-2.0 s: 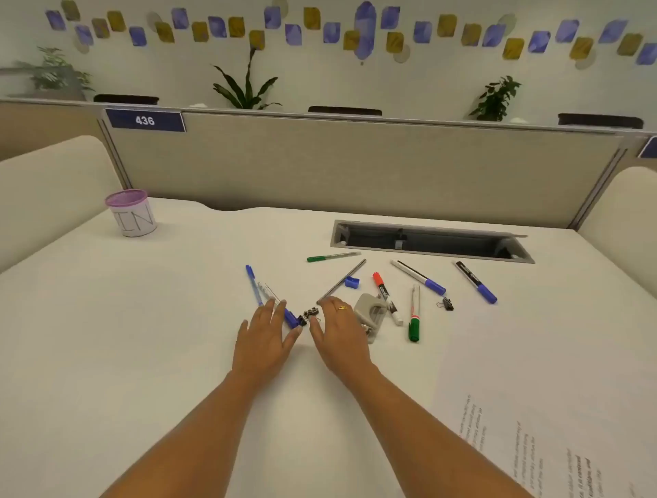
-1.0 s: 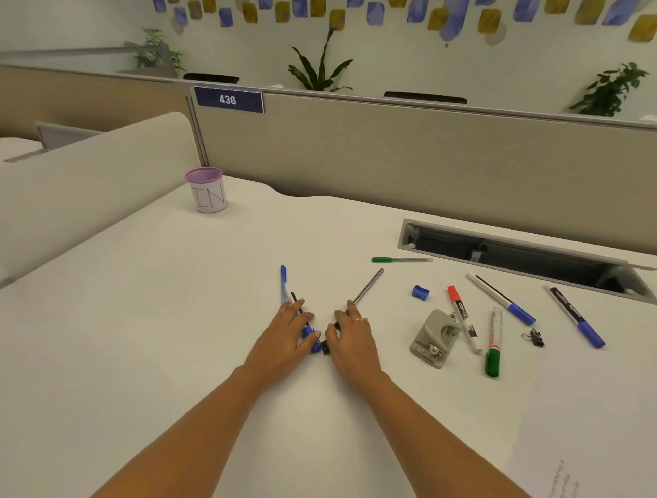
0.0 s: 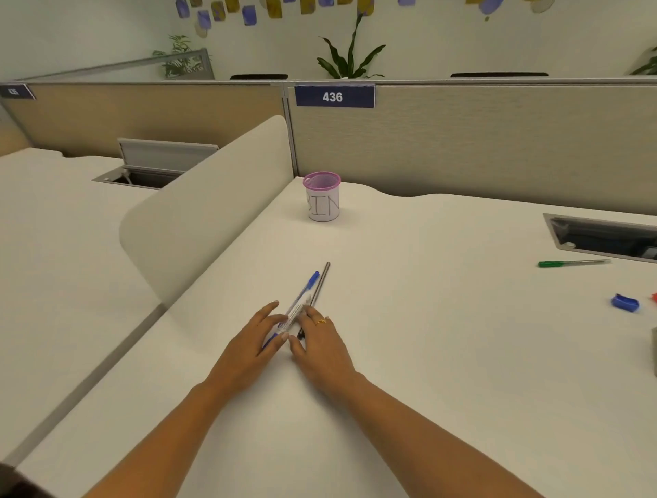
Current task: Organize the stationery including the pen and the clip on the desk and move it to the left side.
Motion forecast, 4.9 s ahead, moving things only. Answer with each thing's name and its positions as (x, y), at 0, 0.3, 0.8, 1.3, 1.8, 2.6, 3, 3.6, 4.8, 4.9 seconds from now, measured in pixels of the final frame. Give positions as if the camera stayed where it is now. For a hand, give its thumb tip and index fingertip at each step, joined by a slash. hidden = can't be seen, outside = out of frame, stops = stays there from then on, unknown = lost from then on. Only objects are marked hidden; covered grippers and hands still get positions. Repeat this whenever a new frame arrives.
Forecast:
blue ballpoint pen: (303, 292) (277, 286) (264, 288) (272, 282) stops
white marker with blue cap: (286, 321) (257, 313) (252, 314) (238, 330) stops
thin striped pencil: (318, 291) (286, 285) (274, 291) (288, 279) (293, 282) stops
green-capped pen: (573, 263) (573, 263) (573, 263) (573, 263) (573, 263) (573, 263) (587, 264) (566, 273) (308, 293) (290, 312)
small blue sharpener: (624, 303) (624, 303) (624, 303) (624, 303) (624, 303) (624, 303) (614, 292) (564, 281) (305, 306) (299, 304)
red-capped marker: (654, 298) (654, 298) (654, 298) (654, 298) (654, 298) outside outside (639, 251) (319, 298) (312, 296)
green-capped marker: outside outside outside outside outside outside outside (649, 248) (333, 312) (332, 310)
left hand: (286, 333)/(292, 316) (258, 318)/(262, 298) (246, 312)/(245, 292) (294, 303)/(284, 286) (488, 316)/(479, 291) (624, 310)/(594, 261) (619, 299)/(604, 279) (554, 282)/(548, 280) (302, 302)/(298, 285) (297, 297)/(287, 283)
right hand: (291, 333)/(294, 310) (258, 322)/(262, 305) (291, 306)/(285, 300) (316, 316)/(312, 307) (539, 310)/(537, 305) outside (651, 304)/outside (633, 258)/(651, 255) (324, 284)/(339, 284) (323, 280)/(335, 278)

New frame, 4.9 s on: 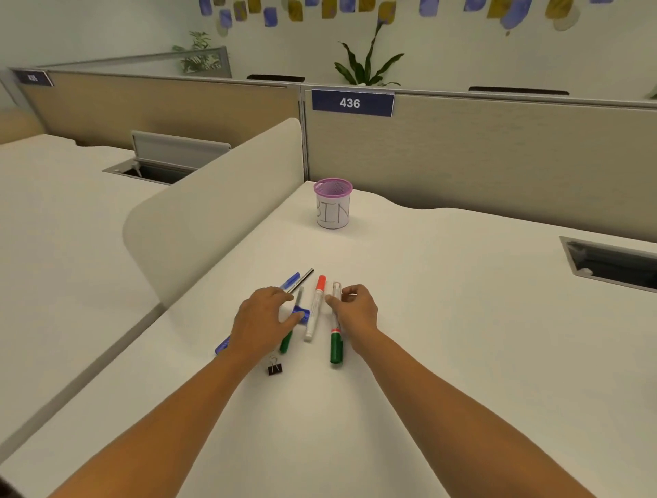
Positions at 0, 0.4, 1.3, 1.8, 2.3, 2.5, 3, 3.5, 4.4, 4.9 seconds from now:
blue ballpoint pen: (282, 286) (274, 292) (269, 285) (263, 292) stops
white marker with blue cap: (228, 343) (259, 316) (246, 323) (238, 328) stops
thin striped pencil: (296, 285) (284, 293) (276, 289) (284, 286) stops
black binder clip: (268, 339) (268, 339) (261, 340) (253, 341) stops
green-capped pen: (292, 322) (291, 323) (276, 331) (268, 331) stops
small blue sharpener: (302, 315) (296, 313) (270, 312) stops
red-capped marker: (315, 307) (314, 301) (285, 301) (289, 296) stops
green-capped marker: (336, 323) (322, 312) (293, 307) (292, 318) stops
white marker with blue cap: outside outside outside outside outside outside outside outside outside (418, 297)
blue-capped marker with black label: outside outside outside outside outside outside outside outside outside (482, 311)
left hand: (300, 308)/(291, 292) (267, 310)/(259, 295) (255, 307)/(253, 291) (375, 332)/(371, 308) (643, 371)/(628, 349) outside outside outside outside (428, 302)/(413, 297)
right hand: (327, 292)/(340, 290) (299, 313)/(312, 294) (282, 314)/(292, 293) (389, 332)/(380, 322) outside/(656, 355) outside outside outside outside (496, 325)/(497, 326)

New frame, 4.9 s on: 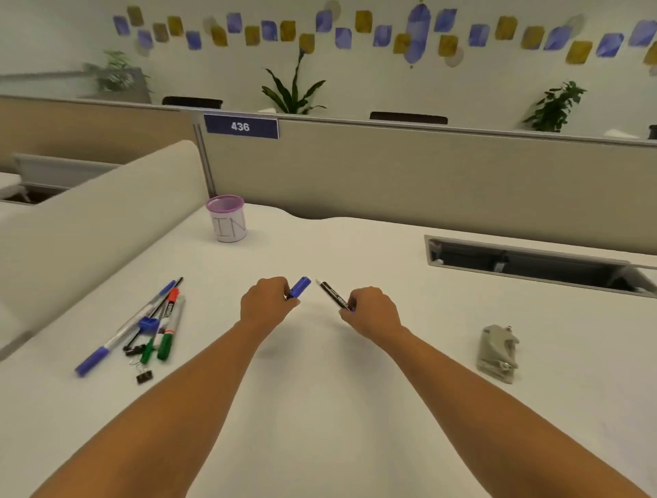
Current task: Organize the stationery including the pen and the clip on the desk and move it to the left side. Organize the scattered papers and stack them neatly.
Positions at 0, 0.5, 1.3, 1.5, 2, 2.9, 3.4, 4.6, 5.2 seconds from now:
blue ballpoint pen: (147, 306) (147, 306) (139, 292) (136, 295) (131, 295) (120, 306) (120, 306) hidden hidden
white marker with blue cap: (111, 343) (111, 343) (96, 364) (93, 370) (93, 368) (103, 341) (103, 341) hidden hidden
thin striped pencil: (156, 310) (156, 310) (140, 298) (139, 299) (136, 299) (129, 312) (129, 312) hidden hidden
black binder clip: (135, 352) (135, 352) (135, 352) (135, 352) (117, 359) (107, 358) (107, 358) hidden hidden
green-capped pen: (153, 339) (153, 339) (153, 339) (153, 339) (132, 350) (124, 344) (124, 344) hidden hidden
small blue sharpener: (149, 324) (144, 326) (137, 329) (135, 329) (128, 330) (120, 328) (120, 328) hidden hidden
red-capped marker: (166, 315) (166, 315) (150, 320) (152, 320) (144, 322) (137, 322) (137, 322) hidden hidden
green-capped marker: (171, 328) (166, 327) (158, 327) (159, 328) (150, 330) (145, 329) (145, 329) hidden hidden
white marker with blue cap: (289, 295) (183, 318) (169, 333) (169, 334) (161, 335) (156, 332) (156, 332) hidden hidden
blue-capped marker with black label: (340, 300) (219, 318) (176, 317) (178, 323) (168, 327) (162, 318) (162, 318) hidden hidden
left hand: (296, 298)/(285, 295) (196, 307)/(177, 309) (147, 307)/(141, 297) (142, 304)/(141, 296) (135, 305)/(135, 297) (213, 324)/(212, 305) (337, 379)/(337, 353) outside/(598, 452) outside/(589, 445)
right hand: (347, 310)/(351, 311) (221, 326)/(229, 328) (174, 315)/(173, 296) (186, 306)/(186, 294) (167, 317)/(177, 303) (220, 336)/(232, 314) (348, 370)/(359, 351) outside outside

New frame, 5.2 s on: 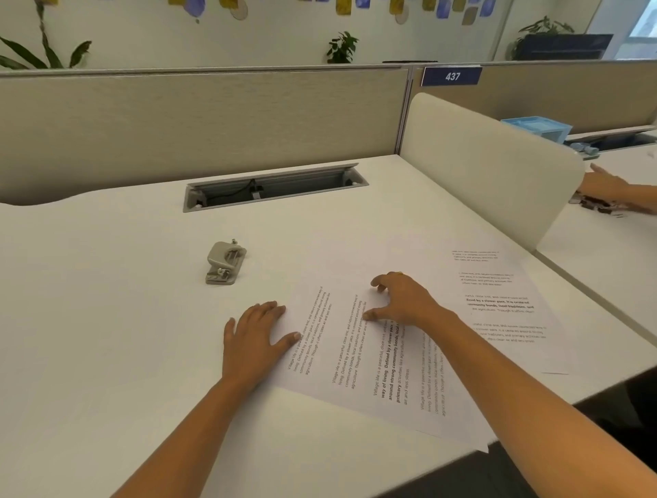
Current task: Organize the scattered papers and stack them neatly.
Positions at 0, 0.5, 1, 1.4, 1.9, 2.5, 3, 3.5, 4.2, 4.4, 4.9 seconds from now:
printed paper sheet: (378, 359) (379, 354) (383, 331) (351, 283) (329, 289) (323, 295) (319, 297) (314, 305) (311, 310) (314, 311) (324, 321)
printed paper sheet: (380, 260) (380, 260) (380, 260) (380, 260) (380, 260) (397, 273) (391, 266) (386, 271) (386, 270) (386, 242) (322, 243)
left hand: (296, 328)/(282, 302) (295, 317)/(280, 307) (289, 300)/(267, 284) (306, 279)/(298, 280) (286, 290)/(279, 272) (277, 296)/(270, 276) (274, 296)/(265, 277) (268, 299)/(261, 280) (266, 303)/(260, 287) (264, 301)/(263, 287) (263, 292)/(274, 289)
right hand: (359, 314)/(370, 279) (359, 315)/(375, 289) (369, 282)/(383, 266) (368, 234)/(367, 233) (407, 265)/(419, 259) (411, 291)/(459, 270) (411, 293)/(456, 281) (413, 293)/(463, 272) (412, 279)/(435, 265) (430, 237)/(434, 222) (386, 278)/(379, 280)

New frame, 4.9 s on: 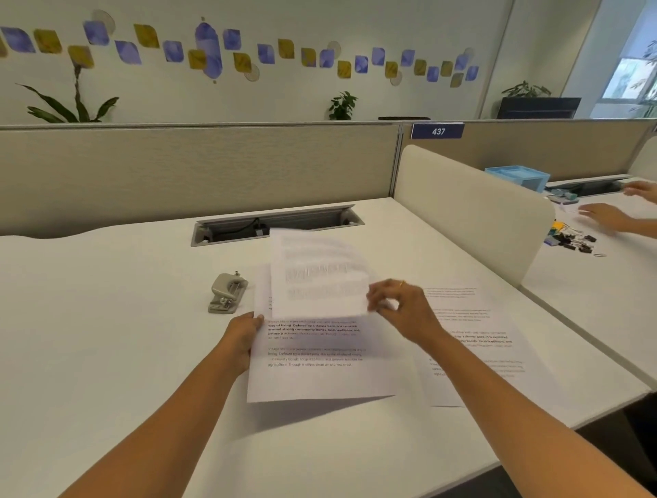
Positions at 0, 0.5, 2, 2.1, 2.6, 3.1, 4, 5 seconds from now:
printed paper sheet: (316, 344) (316, 376) (316, 366) (315, 363) (308, 350) (267, 325) (256, 357) hidden
printed paper sheet: (318, 275) (319, 304) (317, 283) (314, 279) (300, 265) (290, 214) hidden (261, 132)
printed paper sheet: (477, 341) (477, 341) (445, 316) (449, 294) (362, 191) (347, 268) (303, 291) (284, 246)
left hand: (262, 320)/(272, 317) (281, 336)/(282, 326) (275, 320)/(272, 303) (274, 318)/(270, 299) (268, 303)/(264, 283) (268, 297)/(268, 274) (276, 285)/(269, 273) (254, 259)/(255, 245)
right hand: (376, 308)/(370, 309) (364, 357)/(362, 346) (462, 312)/(482, 301) (463, 286)/(480, 272) (362, 201)/(386, 174) (362, 268)/(366, 266) (327, 267)/(345, 251) (335, 251)/(336, 235)

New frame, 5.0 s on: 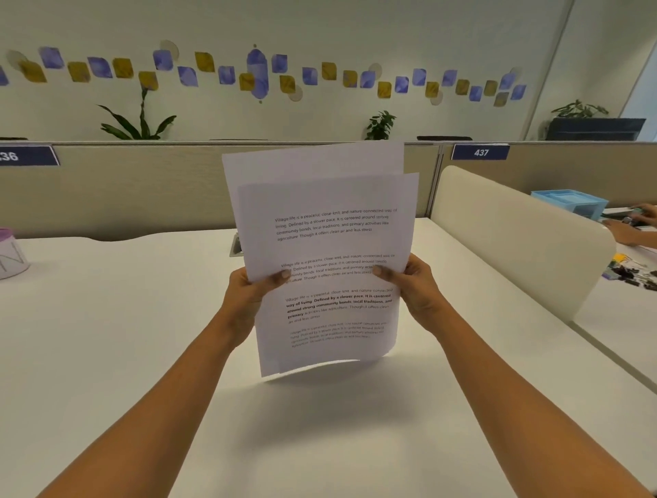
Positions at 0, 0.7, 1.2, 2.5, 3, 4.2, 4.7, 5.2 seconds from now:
printed paper sheet: (328, 272) (323, 278) (319, 277) (302, 271) (269, 236) (293, 283) (291, 293) (282, 293)
left hand: (290, 275)/(293, 262) (291, 291)/(289, 273) (287, 294)/(284, 278) (269, 295)/(267, 291) (265, 276)/(260, 263) (226, 284)/(223, 270) (227, 286)/(222, 273) (226, 288)/(223, 278)
right hand: (370, 273)/(372, 256) (363, 276)/(364, 261) (357, 280)/(359, 266) (343, 296)/(345, 289) (333, 305)/(335, 298) (366, 280)/(364, 268) (369, 285)/(369, 277) (357, 296)/(362, 307)

